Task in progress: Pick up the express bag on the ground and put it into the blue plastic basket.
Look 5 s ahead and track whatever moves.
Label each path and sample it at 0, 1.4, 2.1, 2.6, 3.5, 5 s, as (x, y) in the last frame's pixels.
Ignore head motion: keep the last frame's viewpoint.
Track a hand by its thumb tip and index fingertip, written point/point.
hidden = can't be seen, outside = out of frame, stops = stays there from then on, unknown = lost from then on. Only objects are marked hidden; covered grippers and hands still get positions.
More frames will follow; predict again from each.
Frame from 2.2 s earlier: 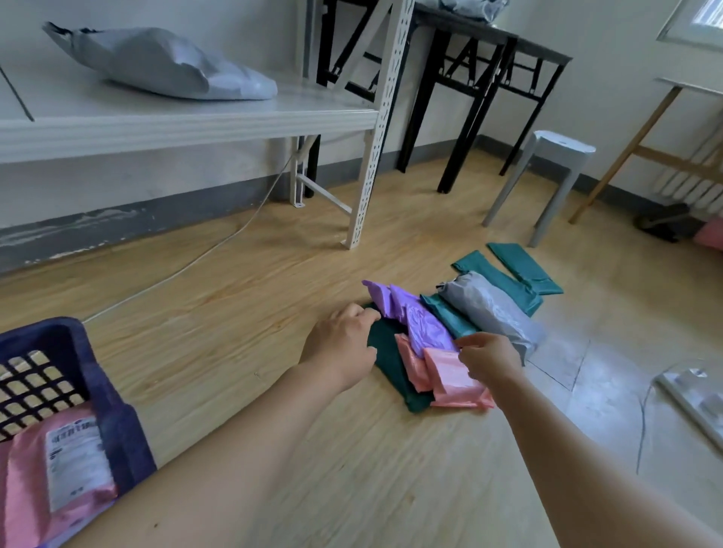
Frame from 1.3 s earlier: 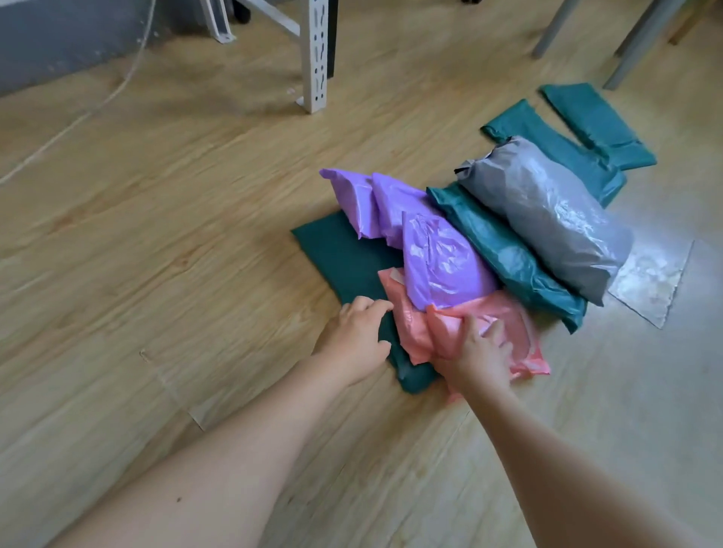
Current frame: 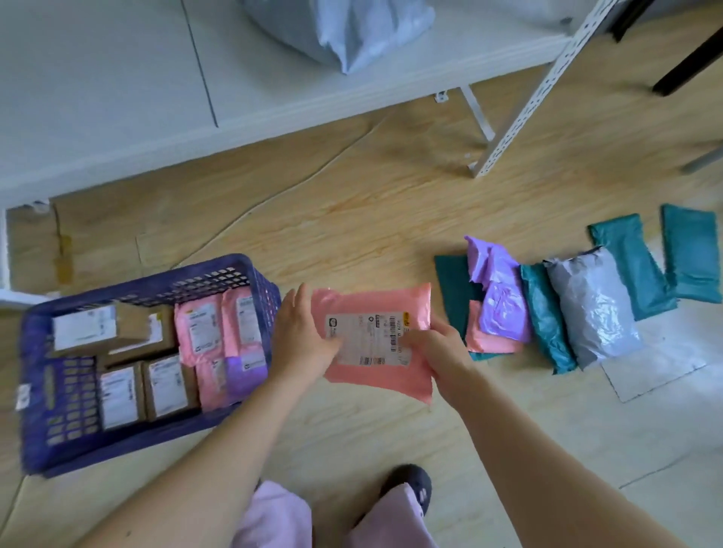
pink mailer bag: (373, 339) (175, 362) (200, 369) (209, 375) stops
left hand: (339, 335)/(302, 279) (139, 371)/(148, 374) (187, 401)/(169, 350) (197, 385)/(188, 344) (105, 326)/(110, 282) outside
right hand: (405, 348)/(397, 328) (189, 369)/(202, 344) (227, 364)/(198, 343) (233, 369)/(200, 357) (129, 304)/(121, 280) outside

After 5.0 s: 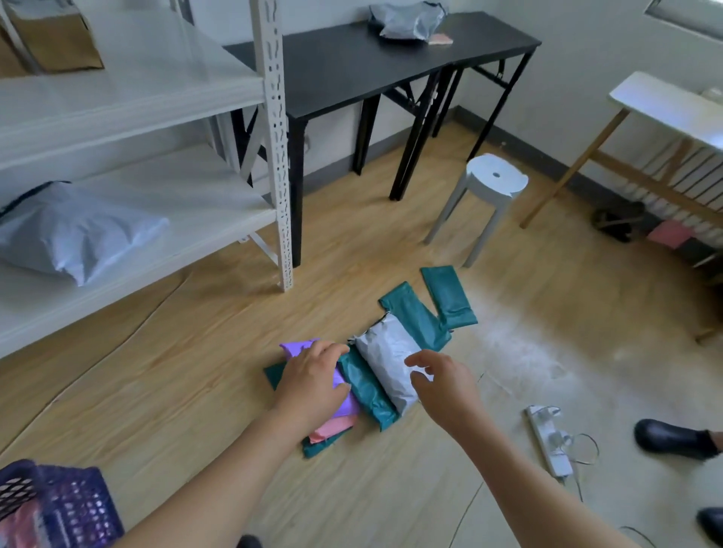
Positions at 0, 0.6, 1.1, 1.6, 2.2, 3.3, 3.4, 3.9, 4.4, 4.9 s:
large gray mailer bag: (391, 357) (391, 357) (391, 357) (397, 354) (386, 354) (199, 304) (165, 320) outside outside outside
left hand: (349, 376)/(350, 339) (359, 310)/(358, 293) (363, 328)/(361, 307) (367, 357)/(362, 344) (366, 351)/(359, 343) (130, 329)/(149, 348) (68, 341)/(122, 339) outside outside outside
right hand: (417, 367)/(404, 355) (407, 310)/(399, 306) (406, 335)/(404, 334) (378, 374)/(391, 363) (403, 349)/(399, 349) (244, 259)/(251, 248) (200, 264)/(207, 256) outside outside outside

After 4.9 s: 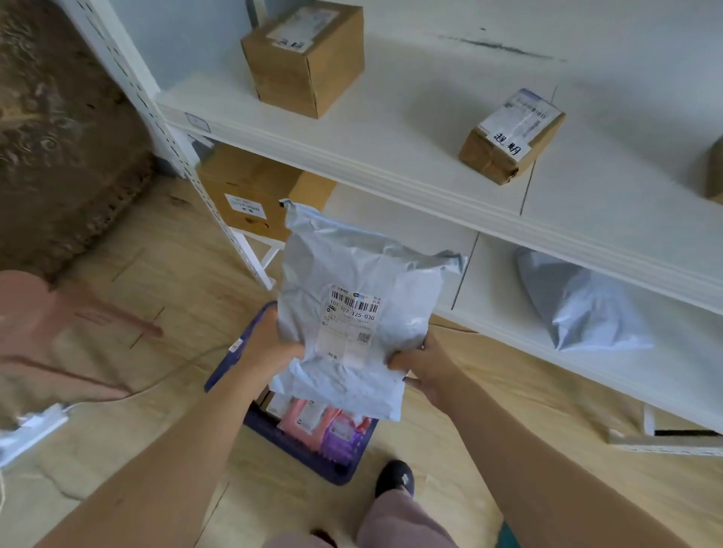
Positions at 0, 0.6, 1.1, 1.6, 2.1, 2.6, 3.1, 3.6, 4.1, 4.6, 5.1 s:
large gray mailer bag: (352, 314) (341, 343) (334, 402) (337, 408) (337, 416) (333, 422) stops
left hand: (301, 348)/(291, 317) (296, 336)/(299, 313) (306, 390)/(308, 374) (324, 393)/(313, 373) (320, 416)/(338, 371) (322, 404)/(340, 371) (351, 372)/(366, 352) (368, 369)/(397, 344) (455, 519)/(505, 482) outside outside
right hand: (391, 368)/(393, 334) (340, 368)/(351, 367) (343, 410)/(356, 410) (343, 403)/(361, 374) (333, 417)/(351, 377) (341, 411)/(352, 377) (370, 375)/(376, 354) (405, 386)/(416, 358) outside outside outside

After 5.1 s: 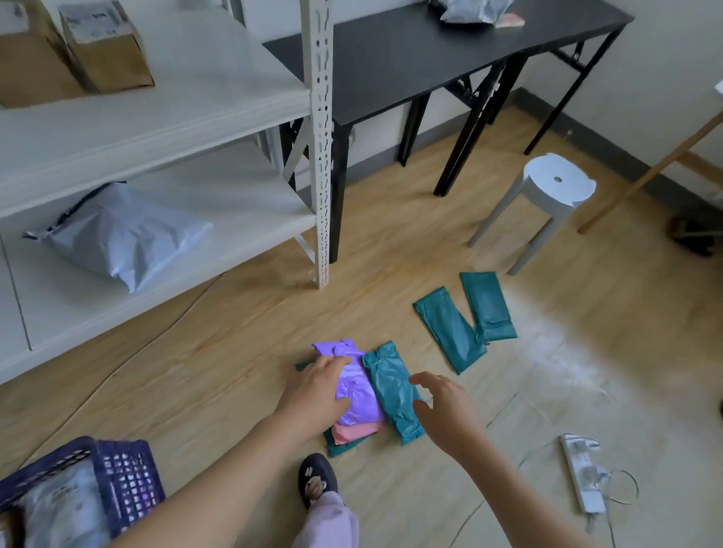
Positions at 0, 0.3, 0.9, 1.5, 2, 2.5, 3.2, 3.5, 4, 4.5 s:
teal mailer bag with yellow-marked label: (488, 305) (488, 305) (488, 305) (488, 305) (486, 309) (466, 295) (473, 264) (467, 246) (359, 307) (81, 461)
left hand: (350, 395)/(350, 354) (379, 320)/(377, 292) (460, 262)/(449, 249) (466, 300)/(460, 288) (456, 322)/(451, 309) (457, 312)/(451, 297) (448, 264)/(435, 228) (430, 249)/(422, 246) (335, 299)/(331, 301) outside
right hand: (417, 399)/(408, 374) (435, 322)/(427, 306) (505, 269)/(493, 263) (494, 310)/(491, 311) (476, 328)/(482, 326) (486, 310)/(482, 310) (494, 233)/(494, 230) (478, 199)/(478, 201) (399, 279)/(358, 274) (162, 374)/(136, 398)

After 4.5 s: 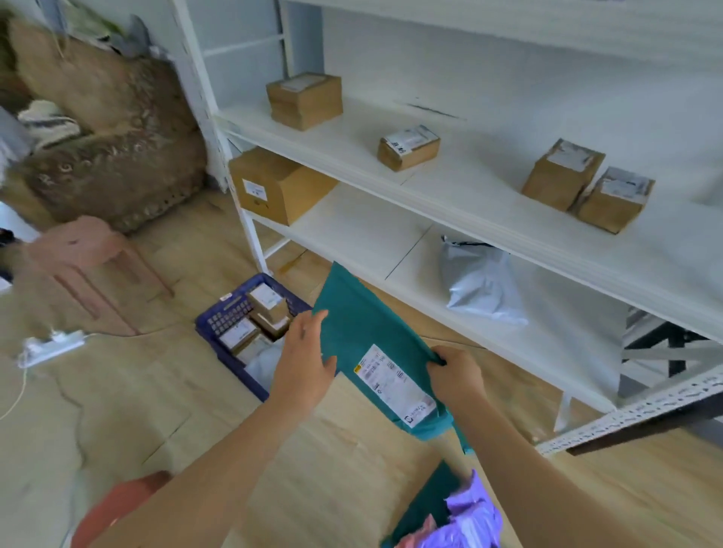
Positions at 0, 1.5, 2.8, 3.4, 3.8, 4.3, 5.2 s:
teal mailer bag with yellow-marked label: (378, 356) (287, 284) (299, 358) stops
left hand: (334, 350)/(323, 306) (268, 282)/(273, 274) (278, 363)/(298, 340) (278, 349)/(298, 340) (293, 324)/(310, 316) (310, 311)/(332, 303) (462, 534)/(493, 524)
right hand: (437, 368)/(419, 363) (300, 306)/(297, 305) (292, 374)/(300, 354) (299, 356)/(302, 350) (312, 332)/(317, 324) (326, 329)/(336, 321) outside

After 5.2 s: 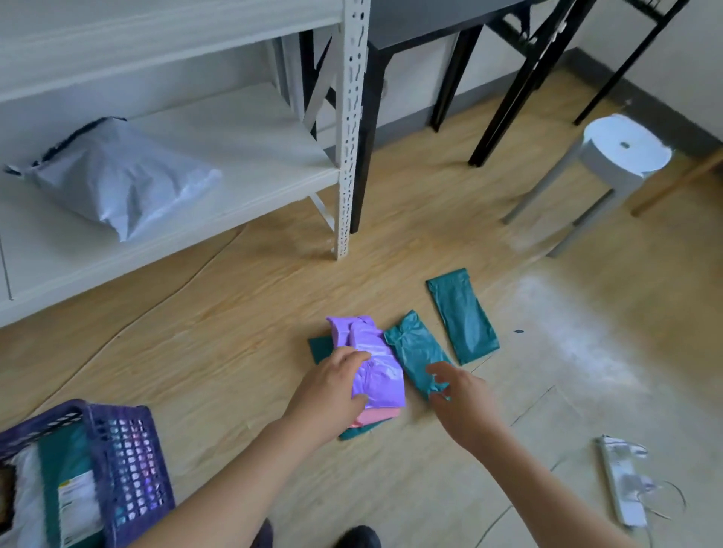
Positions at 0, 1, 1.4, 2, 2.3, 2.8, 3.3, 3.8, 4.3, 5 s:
teal mailer bag with red-marked label: (462, 315) (462, 315) (461, 316) (453, 305) (456, 307) (415, 275) (367, 266) (183, 353) outside outside
left hand: (365, 389)/(371, 347) (462, 301)/(458, 282) (450, 321)/(446, 306) (442, 327)/(436, 313) (446, 310)/(437, 299) (437, 282)/(443, 268) (380, 281)/(377, 255) (54, 483)/(38, 484) outside outside
right hand: (438, 393)/(428, 372) (497, 311)/(491, 304) (466, 335)/(470, 322) (473, 325)/(466, 307) (491, 302)/(480, 299) (501, 264)/(487, 266) (467, 253)/(449, 243) (266, 390)/(248, 391) outside outside

